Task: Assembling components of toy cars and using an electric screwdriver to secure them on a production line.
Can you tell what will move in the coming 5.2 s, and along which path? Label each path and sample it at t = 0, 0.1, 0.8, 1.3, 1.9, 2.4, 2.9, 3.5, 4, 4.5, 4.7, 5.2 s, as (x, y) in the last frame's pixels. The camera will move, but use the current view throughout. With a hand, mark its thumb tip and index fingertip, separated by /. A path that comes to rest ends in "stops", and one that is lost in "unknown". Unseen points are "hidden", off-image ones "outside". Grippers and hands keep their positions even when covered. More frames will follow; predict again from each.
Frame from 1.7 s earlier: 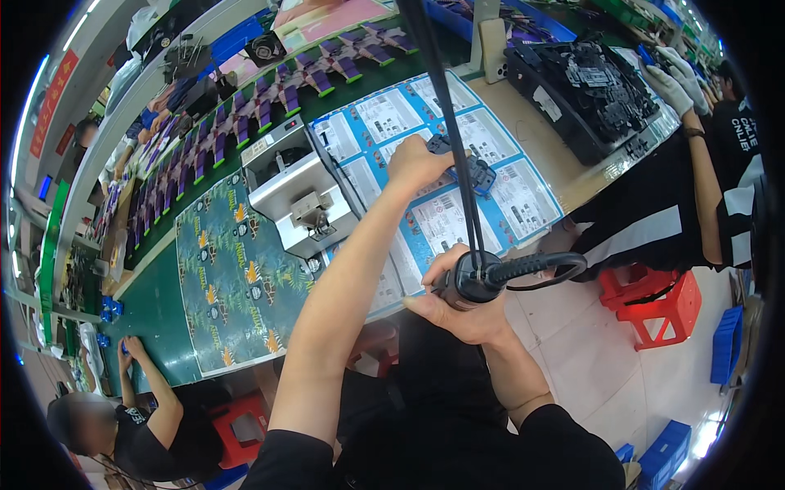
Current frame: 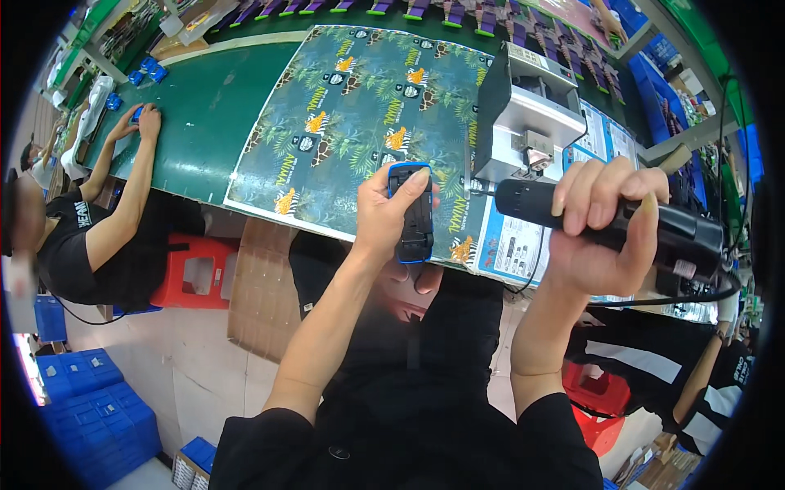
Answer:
black electric screwdriver: (607, 220) (591, 223) (534, 191) (524, 205) (640, 225) (604, 125) (561, 217) (542, 214) (520, 212) (530, 230) (579, 256) (572, 224)
blue toy car with black underside: (412, 213) (413, 216) (392, 205) (393, 198) (422, 192) (464, 190) (428, 194) (401, 173) (398, 173) (431, 198) (423, 205) (442, 186)
left hand: (424, 176)/(425, 176) (427, 177)/(428, 177) (437, 182)/(436, 181) (448, 187)/(439, 180) (389, 166)/(394, 155) (402, 189)/(398, 159) (428, 189)/(413, 157) (429, 189)/(418, 158) (431, 187)/(420, 159) (410, 164)/(425, 163) (370, 154)/(423, 157) (371, 140)/(426, 144)
right hand: (647, 207)/(630, 186) (627, 216)/(619, 195) (522, 168)/(535, 155) (519, 197)/(535, 182) (668, 222)/(662, 207) (573, 87)/(580, 112) (555, 199)/(546, 189) (523, 206)/(531, 192) (481, 210)/(492, 197) (480, 229)/(491, 212) (557, 239)/(570, 228) (539, 201)/(559, 202)

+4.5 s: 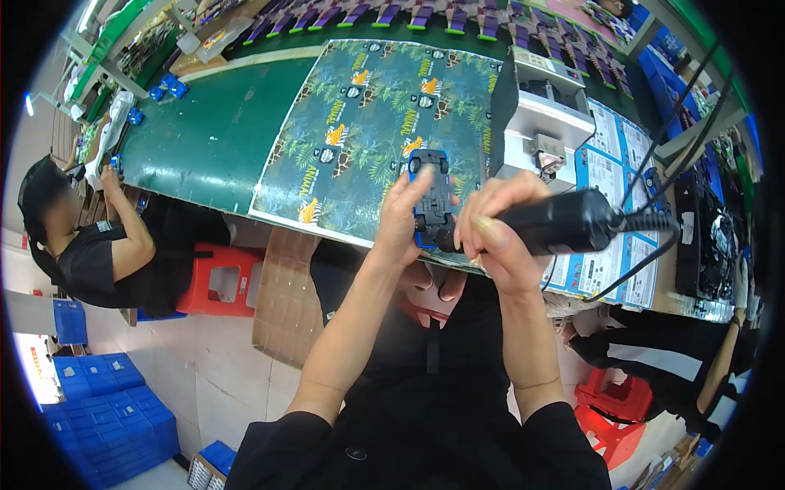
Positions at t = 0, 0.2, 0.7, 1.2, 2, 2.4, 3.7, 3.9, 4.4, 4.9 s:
black electric screwdriver: (534, 228) (584, 251) (580, 222) (590, 232) (591, 234) (600, 235) (602, 199) stops
blue toy car with black underside: (430, 198) (424, 203) (430, 187) (373, 162) (127, 120) stops
left hand: (423, 170)/(438, 169) (385, 162)/(436, 162) (385, 148)/(438, 150) (401, 201)/(416, 145) (236, 150)/(209, 150) (237, 151)/(212, 151) (237, 148)/(213, 148) (233, 151)/(211, 151) (361, 56)/(364, 57) (396, 73)/(401, 68)
right hand: (485, 228)/(496, 212) (562, 236)/(575, 225) (548, 201)/(567, 201) (576, 208)/(583, 209) (579, 210)/(583, 209) (595, 212)/(598, 211) (317, 148)/(336, 157) (320, 139)/(336, 155) (364, 94)/(375, 71) (346, 112)/(376, 57)

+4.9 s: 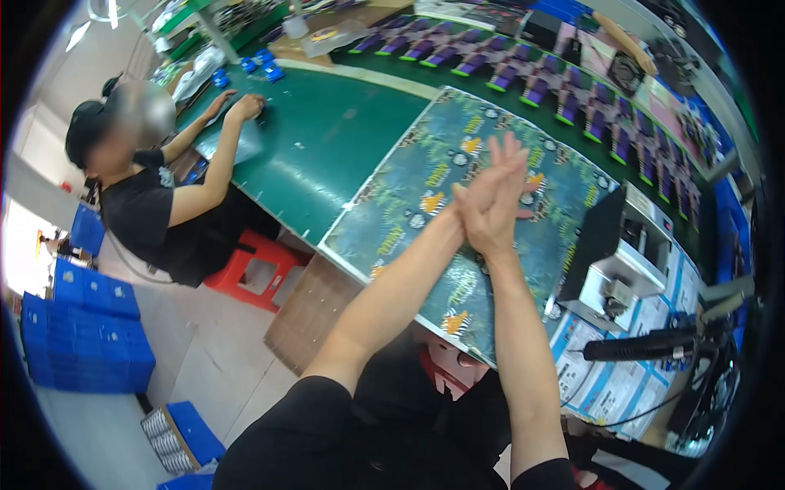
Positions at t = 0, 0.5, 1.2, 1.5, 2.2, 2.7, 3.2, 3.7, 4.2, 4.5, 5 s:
left hand: (514, 163)/(518, 156) (533, 175)/(532, 195) (518, 167)/(527, 199) (514, 171)/(520, 194) (552, 200)/(559, 189) (543, 179)/(562, 203) (528, 164)/(530, 137) (555, 193)/(551, 204) (547, 191)/(545, 179) (523, 160)/(492, 120) (463, 125)/(509, 122)
right hand: (455, 189)/(502, 141) (464, 194)/(481, 186) (467, 186)/(496, 155) (468, 185)/(533, 144) (600, 181)/(553, 144) (538, 169)/(569, 142) (485, 181)/(524, 141) (491, 187)/(504, 163) (503, 186)/(506, 150) (513, 171)/(536, 151) (512, 177)/(541, 155)

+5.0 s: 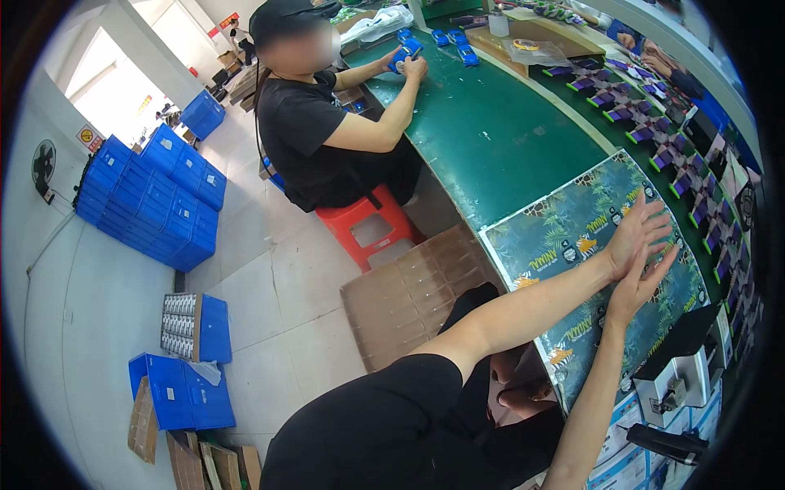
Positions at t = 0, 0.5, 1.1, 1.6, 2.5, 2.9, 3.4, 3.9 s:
black electric screwdriver: (667, 443) (667, 443) (667, 443) (667, 443) outside outside hidden hidden
blue toy car with black underside: hidden hidden hidden hidden hidden (679, 414) hidden (607, 352)
left hand: (633, 192)/(658, 206) (647, 205)/(675, 236) (641, 200)/(665, 236) (647, 210)/(652, 230) (708, 402)/(725, 385) (672, 408)/(684, 376) unknown
right hand: (647, 254)/(671, 247) (649, 253)/(670, 261) (625, 245)/(621, 248) (621, 248)/(624, 248) unknown

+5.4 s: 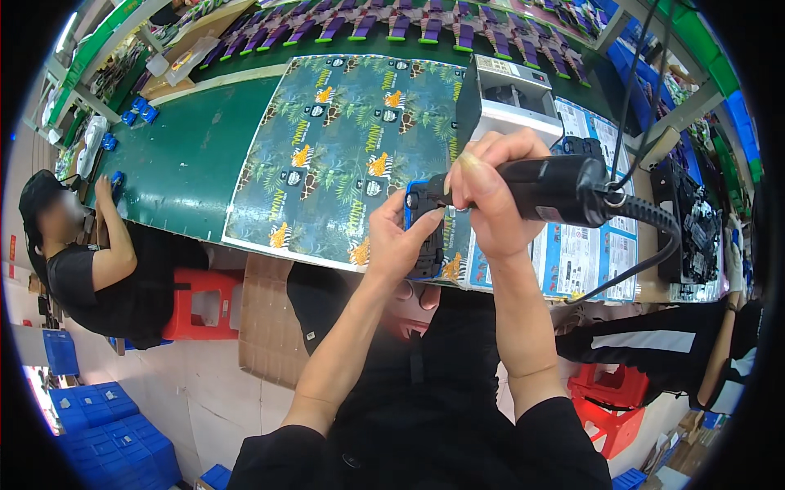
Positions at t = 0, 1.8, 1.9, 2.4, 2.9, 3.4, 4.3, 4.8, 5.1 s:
black electric screwdriver: (527, 189) (564, 120) (581, 171) (523, 216) (512, 223) (508, 222) (603, 241) (607, 266) (607, 260)
blue toy car with black underside: (424, 229) (409, 208) (414, 209) (405, 213) (398, 209) (400, 214) (144, 171) stops
blue toy car with black underside: (573, 148) (573, 148) (573, 148) (573, 148) (573, 148) (573, 148) (573, 148) (573, 148) (567, 166)
left hand: (440, 209)/(435, 193) (408, 205)/(397, 175) (414, 203)/(403, 174) (414, 205)/(402, 175) (414, 203)/(406, 176) (409, 195)/(406, 176) (259, 218)/(239, 165) (575, 223)/(583, 193) (574, 155)/(543, 130)
right hand: (467, 162)/(484, 170) (538, 96)/(539, 121) (579, 143)/(572, 151) (489, 206)/(492, 205) (471, 240)/(477, 220) (464, 242)/(474, 230) (593, 228)/(596, 225) (599, 252)/(610, 248) (604, 250)/(612, 247)

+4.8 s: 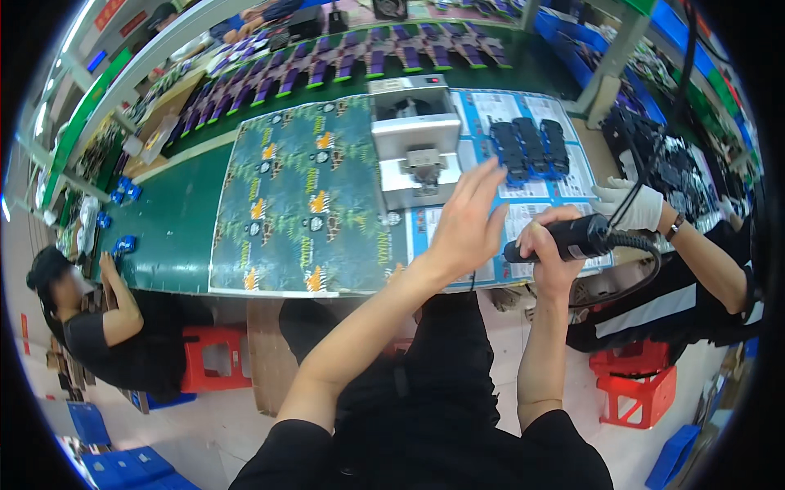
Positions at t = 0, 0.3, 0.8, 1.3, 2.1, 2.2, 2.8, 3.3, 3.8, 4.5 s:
black electric screwdriver: (561, 240) (571, 233) (598, 234) (447, 135) (431, 191) (429, 194) (417, 198) (492, 132) (454, 128) (420, 222)
blue toy car with black underside: (507, 152) (501, 155) (468, 212) (379, 263) (391, 262) (392, 265) (392, 265) (357, 236) (364, 240) (371, 240)
left hand: (505, 208)/(502, 176) (506, 141)/(472, 128) (488, 205)/(465, 171) (367, 230)/(377, 230) (392, 235)/(395, 229) (395, 237)/(395, 230) (398, 240)/(395, 230) (343, 219)/(347, 203) (367, 232)/(351, 202) (376, 232)/(362, 208)
right hand: (529, 229)/(543, 222) (535, 226)/(548, 220) (586, 219)/(590, 213) (399, 123)/(415, 128) (413, 172)/(414, 174) (399, 175)/(404, 178) (362, 205)/(388, 200) (480, 103)/(472, 108) (414, 113)/(424, 128) (409, 223)/(401, 214)

